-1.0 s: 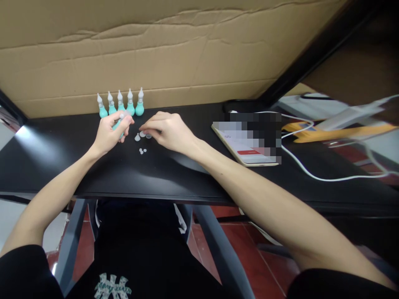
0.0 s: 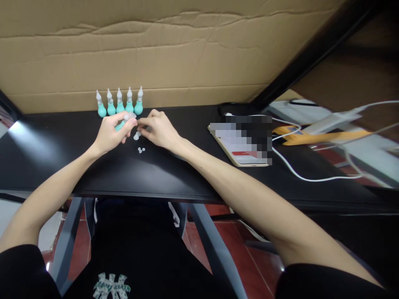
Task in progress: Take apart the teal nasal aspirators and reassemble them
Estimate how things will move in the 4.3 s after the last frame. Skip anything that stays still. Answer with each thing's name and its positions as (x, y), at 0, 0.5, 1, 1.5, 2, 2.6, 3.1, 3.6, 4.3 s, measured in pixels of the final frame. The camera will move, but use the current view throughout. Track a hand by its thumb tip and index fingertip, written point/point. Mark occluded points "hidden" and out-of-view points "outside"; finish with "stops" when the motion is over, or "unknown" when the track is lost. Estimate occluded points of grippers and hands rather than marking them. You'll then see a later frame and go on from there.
teal aspirator bulb: (120, 125) (121, 127) (128, 134) (128, 133) (131, 135) (131, 132) (131, 134) (132, 136) (125, 128)
clear plastic aspirator chamber: (127, 117) (130, 119) (135, 130) hidden hidden hidden hidden hidden (133, 123)
left hand: (139, 119)/(133, 130) (136, 125)/(136, 129) (135, 135)/(130, 135) (135, 133)/(128, 138) (134, 135)/(131, 138) (136, 132)/(132, 137) (134, 135)/(130, 137) (133, 137)/(129, 135) (130, 128)/(126, 128)
right hand: (141, 130)/(133, 129) (145, 118)/(139, 114) (137, 132)/(134, 131) (139, 131)/(129, 130) (139, 131)/(135, 134) (139, 130)/(131, 128) (138, 131)/(135, 133) (140, 134)/(138, 138) (151, 145)/(148, 149)

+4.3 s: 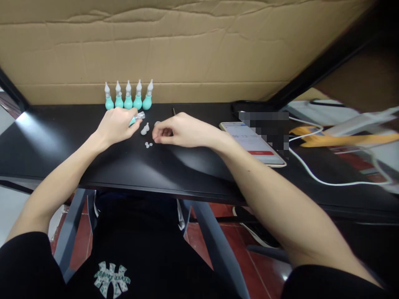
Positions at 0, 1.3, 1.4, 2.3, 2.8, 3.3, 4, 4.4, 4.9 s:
teal aspirator bulb: (132, 121) (133, 122) (133, 123) (134, 123) (134, 123) (134, 123) (135, 125) (138, 131) (135, 129)
clear plastic aspirator chamber: (140, 116) (142, 117) (142, 117) (142, 118) (143, 118) (143, 118) (144, 122) (146, 129) (148, 126)
left hand: (138, 121)/(133, 121) (139, 122)/(132, 124) (140, 122)/(133, 123) (140, 123)/(132, 123) (141, 122)/(133, 123) (141, 122)/(133, 124) (142, 125)/(134, 126) (144, 133)/(140, 128) (154, 139)/(140, 130)
right hand: (159, 139)/(155, 143) (159, 141)/(154, 145) (158, 142)/(154, 145) (156, 143)/(154, 145) (153, 146)/(155, 146) (152, 146)/(155, 147) (152, 130)/(157, 131) (145, 133)/(147, 134) (147, 128)/(144, 131)

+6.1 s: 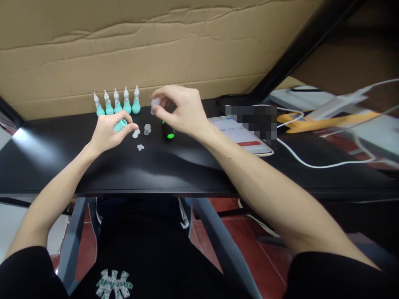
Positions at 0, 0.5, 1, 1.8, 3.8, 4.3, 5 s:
teal aspirator bulb: (120, 125) (110, 116) (122, 117) (98, 118) (101, 133) stops
clear plastic aspirator chamber: (155, 104) (154, 125) (151, 127) stops
teal nasal aspirator: (136, 105) (136, 105) (136, 105) (136, 105) (136, 105) (133, 106) (122, 113)
white aspirator nozzle tip: (137, 91) (137, 91) (137, 91) (137, 91) (137, 91) (133, 93) (127, 102)
left hand: (141, 126)/(129, 129) (120, 104)/(121, 115) (129, 117)/(131, 103) (102, 122)/(98, 113) (82, 119)/(86, 120) (87, 117)/(91, 117) (126, 96)/(130, 108)
right hand: (154, 110)/(148, 104) (154, 129)/(151, 126) (153, 125)/(147, 115) (149, 112)/(143, 112) (197, 106)/(167, 143) (134, 94)/(133, 96) (120, 88)/(137, 97)

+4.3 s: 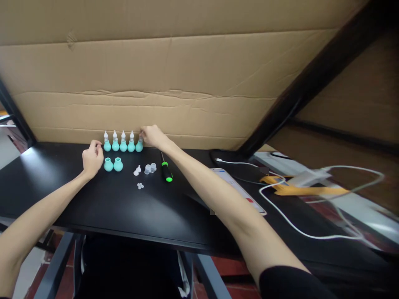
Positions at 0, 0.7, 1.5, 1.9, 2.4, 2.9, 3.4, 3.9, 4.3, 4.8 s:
teal nasal aspirator: (140, 145) (132, 157) (113, 166) (107, 154) (107, 151) (110, 159) (111, 162) (112, 165) (116, 171) (115, 170)
white aspirator nozzle tip: (141, 134) (135, 142) (122, 161) (115, 150) (115, 146) (117, 150) (119, 150) (121, 152) (128, 162) (127, 160)
left hand: (98, 147)/(101, 147) (138, 146)/(139, 152) (129, 164)/(124, 155) (122, 152)/(117, 148) (121, 151)/(114, 153) (119, 153)/(115, 155) (121, 153)/(116, 156) (122, 153)/(119, 158) (124, 161)/(125, 168) (125, 156)/(124, 168)
right hand: (142, 135)/(140, 136) (134, 139)/(147, 148) (110, 151)/(131, 167) (120, 142)/(121, 145) (122, 146)/(109, 146) (125, 149)/(115, 151) (122, 154)/(119, 149) (125, 153)/(123, 152) (124, 164)/(128, 162) (123, 162)/(125, 159)

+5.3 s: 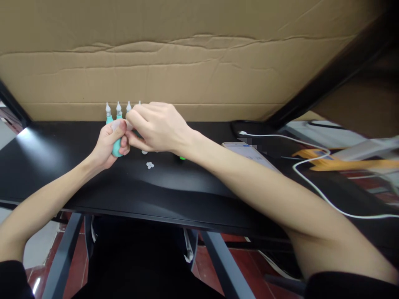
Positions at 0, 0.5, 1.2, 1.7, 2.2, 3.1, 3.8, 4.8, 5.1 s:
teal nasal aspirator: (117, 144) (117, 144) (119, 144) (121, 146) (125, 150) (131, 153) stops
white aspirator nozzle tip: hidden hidden hidden (138, 131) (141, 137) (149, 148) (146, 142) (150, 146) (150, 146)
left hand: (129, 120)/(124, 140) (125, 111)/(123, 135) (134, 122)/(127, 139) (142, 127)/(137, 135) (151, 134)/(142, 142) (163, 146)/(147, 148) (157, 144)/(147, 146) (159, 148)/(149, 148) (158, 148)/(149, 147)
right hand: (124, 131)/(126, 126) (133, 122)/(129, 131) (133, 129)/(139, 135) (144, 115)/(143, 125) (158, 149)/(158, 153) (155, 168)/(151, 169) (150, 169)/(144, 170) (147, 168)/(139, 171) (146, 167)/(142, 172)

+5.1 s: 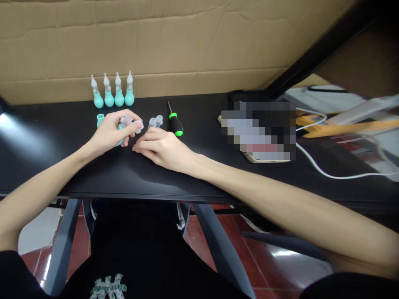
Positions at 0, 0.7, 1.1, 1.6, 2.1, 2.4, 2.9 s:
white aspirator nozzle tip: (140, 125) (136, 128) (137, 131) (137, 134) (144, 130) stops
left hand: (148, 125)/(140, 125) (137, 130)/(135, 130) (141, 132)/(132, 135) (136, 137)/(128, 136) (133, 134)/(128, 133) stops
right hand: (138, 148)/(133, 154) (139, 150)/(140, 154) (145, 136)/(140, 137) (140, 137)/(139, 141) (146, 124)/(143, 130) (146, 125)/(142, 129) (147, 127)/(142, 129)

